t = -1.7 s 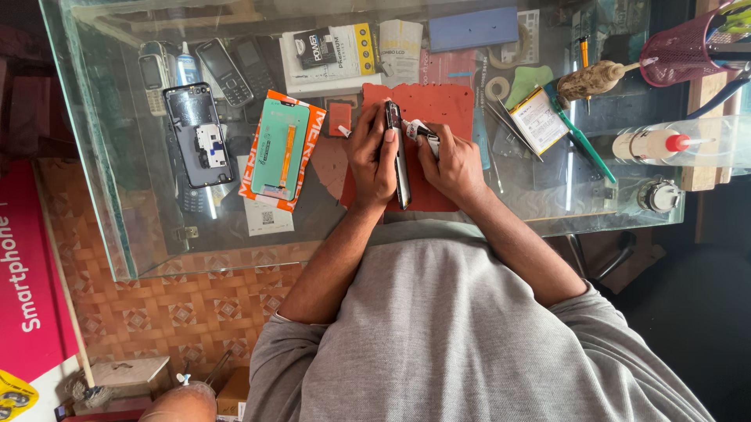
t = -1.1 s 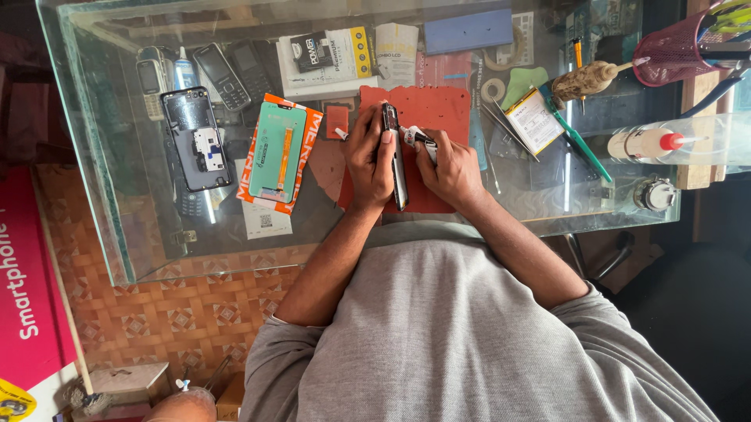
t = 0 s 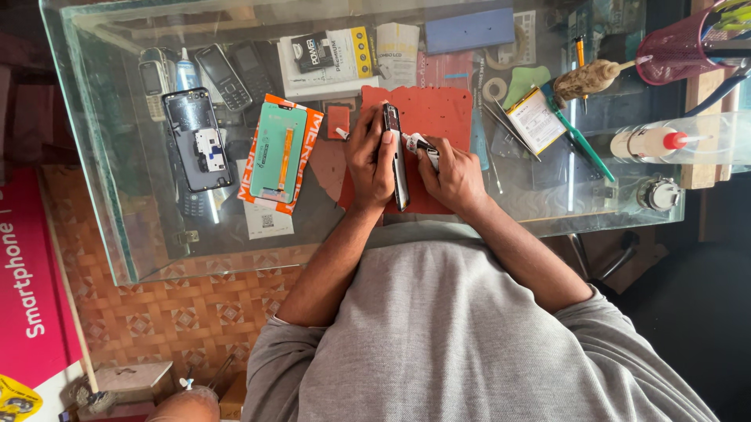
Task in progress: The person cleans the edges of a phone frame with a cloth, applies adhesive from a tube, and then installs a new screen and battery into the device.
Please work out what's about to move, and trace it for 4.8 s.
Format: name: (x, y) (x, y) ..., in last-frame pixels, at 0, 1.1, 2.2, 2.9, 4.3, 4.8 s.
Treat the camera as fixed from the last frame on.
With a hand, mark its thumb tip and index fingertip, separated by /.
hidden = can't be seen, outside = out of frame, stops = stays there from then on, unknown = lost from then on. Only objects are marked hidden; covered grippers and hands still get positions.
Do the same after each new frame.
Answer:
black and white adhesive tube: (425, 149) (425, 160) (427, 168) (428, 175) (430, 189) (431, 194)
right hand: (420, 154)/(426, 141) (421, 162)/(426, 149) (422, 172)/(428, 158) (426, 179)/(430, 166) (427, 194)/(431, 178) (428, 200)/(431, 182)

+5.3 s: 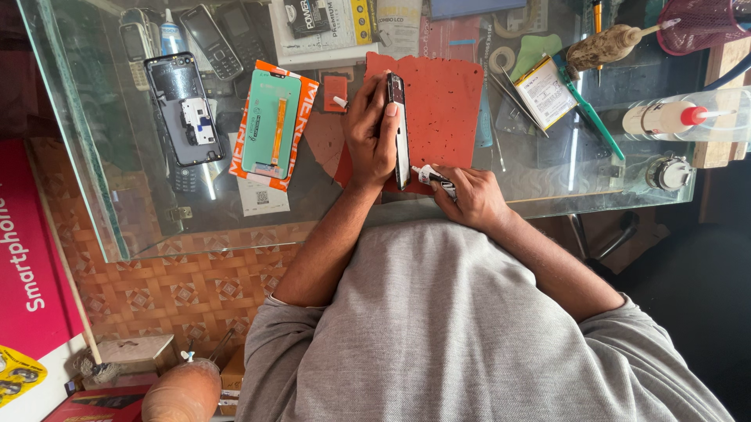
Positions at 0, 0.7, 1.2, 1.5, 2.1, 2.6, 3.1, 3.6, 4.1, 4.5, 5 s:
black phone frame with silver inner plate: (399, 130) (399, 130) (397, 130) (397, 134) (394, 99) (388, 88) (386, 92) (388, 95) (391, 96) (397, 95) (402, 105)
black and white adhesive tube: (438, 179) (439, 186) (438, 191) (446, 193) (493, 133) (480, 117) (475, 118) (469, 119) (475, 115) (463, 112) (460, 118)
left hand: (392, 106)/(390, 77) (392, 104)/(390, 77) (389, 106)/(389, 79) (389, 109)/(387, 81) (378, 91)/(374, 85) (381, 111)/(353, 72) (382, 119)/(368, 111) (390, 127)/(364, 104) (394, 121)/(379, 116) (405, 124)/(388, 119) (415, 134)/(401, 126)
right hand: (434, 185)/(438, 168) (436, 192)/(438, 174) (434, 196)/(435, 177) (448, 196)/(445, 184) (496, 139)/(485, 123) (483, 126)/(471, 106) (477, 125)/(464, 111) (473, 124)/(457, 117) (479, 118)/(464, 108) (462, 121)/(458, 105) (457, 123)/(453, 108)

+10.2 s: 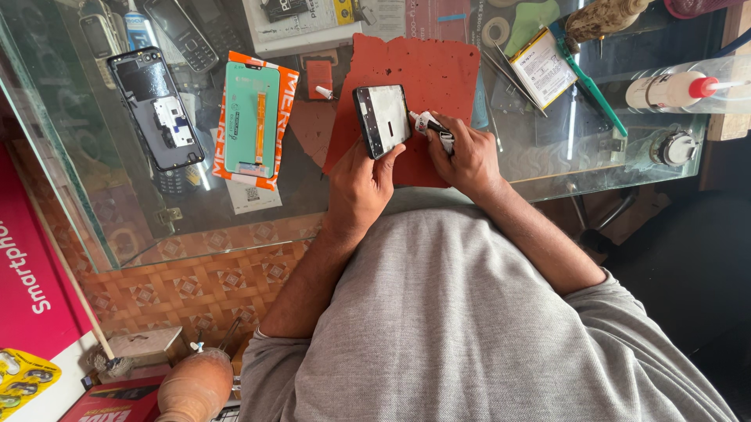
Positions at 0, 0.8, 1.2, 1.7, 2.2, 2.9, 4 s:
black and white adhesive tube: (435, 128) (436, 136) (437, 139) (438, 144) (439, 148) (440, 132) (441, 143)
right hand: (430, 134)/(434, 118) (432, 142)/(434, 125) (433, 145)/(436, 127) (434, 148)/(438, 132) (435, 153)/(439, 137) (436, 138)/(439, 119) (437, 148)/(441, 133)

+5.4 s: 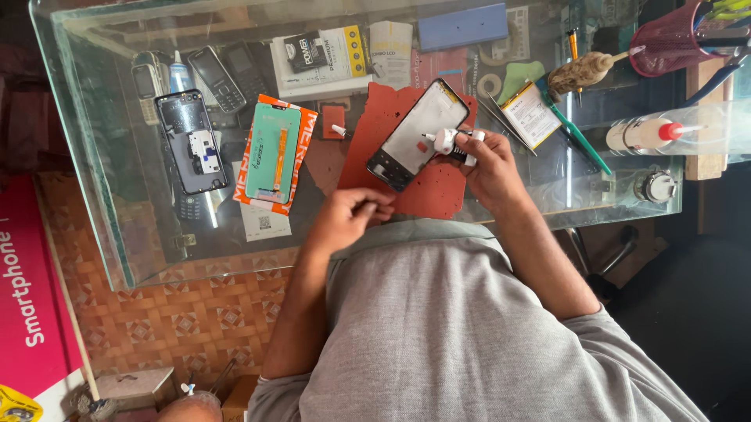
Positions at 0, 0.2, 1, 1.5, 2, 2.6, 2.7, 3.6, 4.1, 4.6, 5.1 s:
black phone frame with silver inner plate: (418, 135) (413, 156) (397, 150) (404, 148) stops
black and white adhesive tube: (455, 143) (451, 145) (441, 126) (432, 118) (431, 117) (430, 119) (430, 120) (430, 125) (431, 131) (432, 137) (433, 143)
left hand: (375, 204)/(390, 200) (347, 174)/(362, 169) (381, 130)/(380, 126) (393, 128)/(386, 101) (395, 130)/(390, 103) stops
right hand: (463, 137)/(450, 141) (456, 139)/(444, 141) (436, 127)/(440, 121) (427, 118)/(430, 106) (426, 118)/(430, 104) (426, 119)/(429, 107) (425, 120)/(428, 107) (425, 127)/(429, 112) (426, 132)/(429, 118) (426, 137)/(430, 125) (426, 144)/(429, 129)

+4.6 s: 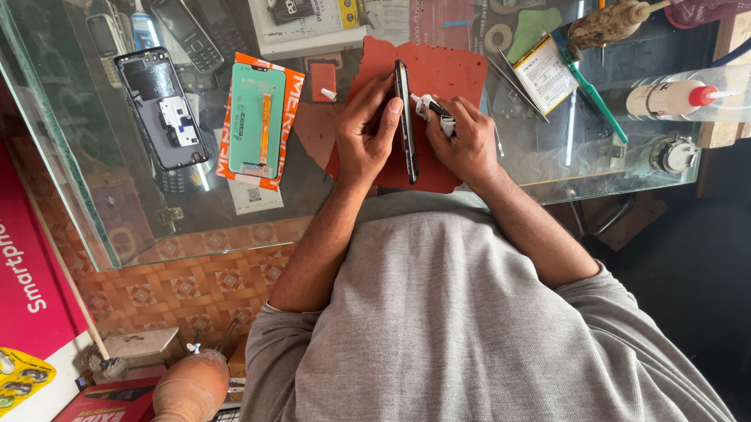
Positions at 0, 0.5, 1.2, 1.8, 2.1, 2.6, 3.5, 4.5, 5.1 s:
black phone frame with silver inner plate: (406, 121) (405, 121) (405, 120) (404, 121) (405, 121) (404, 120) (404, 120) (400, 116) (387, 103)
black and white adhesive tube: (435, 113) (436, 120) (437, 127) (437, 135) (438, 139) (439, 146) (440, 157) (468, 133) (430, 121)
left hand: (397, 101)/(395, 75) (396, 102)/(392, 75) (396, 101)/(392, 75) (396, 102)/(392, 76) (396, 102)/(392, 77) (395, 101)/(389, 75) (396, 99)/(390, 74) (386, 95)/(388, 111) (375, 82)/(374, 70)
right hand: (429, 113)/(434, 100) (429, 120)/(433, 104) (431, 129)/(436, 115) (432, 137)/(435, 122) (432, 142)/(436, 127) (433, 150)/(436, 132) (436, 159)/(438, 144) (464, 137)/(459, 117) (423, 121)/(429, 111)

